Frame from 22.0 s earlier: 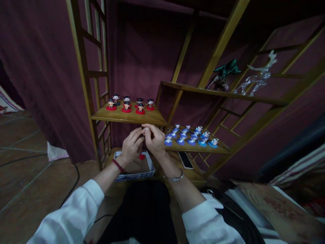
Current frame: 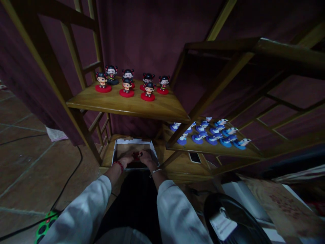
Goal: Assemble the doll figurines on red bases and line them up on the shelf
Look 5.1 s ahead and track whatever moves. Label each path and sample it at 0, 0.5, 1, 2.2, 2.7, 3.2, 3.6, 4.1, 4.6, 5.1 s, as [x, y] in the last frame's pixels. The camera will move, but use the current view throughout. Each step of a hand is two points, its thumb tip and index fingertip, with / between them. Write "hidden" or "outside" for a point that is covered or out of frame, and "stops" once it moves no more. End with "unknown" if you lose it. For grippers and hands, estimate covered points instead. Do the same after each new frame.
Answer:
round red base: [135, 156] [135, 153] [136, 149] [138, 151] [138, 152] [138, 151] [138, 152] [136, 154] stops
small black-haired doll figurine: [140, 155] [140, 153] [142, 148] [146, 151] [147, 152] [147, 153] [145, 155] [143, 156] [142, 156] [140, 150]
right hand: [140, 157]/[138, 155] [138, 155]/[137, 153] [141, 150]/[140, 147] [145, 153]/[145, 146] [145, 156]/[145, 148] [145, 156]/[144, 150] [144, 157]/[140, 152] [142, 158]/[137, 153] [141, 157]/[137, 152] [140, 154]/[138, 141]

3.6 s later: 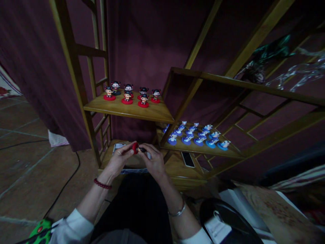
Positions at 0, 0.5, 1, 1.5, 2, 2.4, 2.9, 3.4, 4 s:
round red base: [135, 148] [134, 149] [134, 151] [134, 151] [135, 152] [132, 152] [132, 153] [131, 158] [131, 159]
small black-haired doll figurine: [141, 149] [139, 151] [138, 151] [137, 147] [136, 147] [135, 149] [135, 150] [134, 155] [134, 157]
left hand: [136, 151]/[136, 143] [135, 152]/[136, 145] [135, 152]/[136, 146] [133, 150]/[134, 145] [134, 151]/[135, 146] [137, 154]/[137, 148] [137, 154]/[137, 150] [133, 158]/[133, 154] [132, 161]/[134, 156]
right hand: [140, 151]/[137, 147] [138, 153]/[135, 148] [137, 153]/[135, 148] [137, 150]/[135, 140] [139, 149]/[136, 141] [137, 153]/[134, 143] [136, 154]/[134, 144] [134, 157]/[131, 149] [135, 160]/[132, 155]

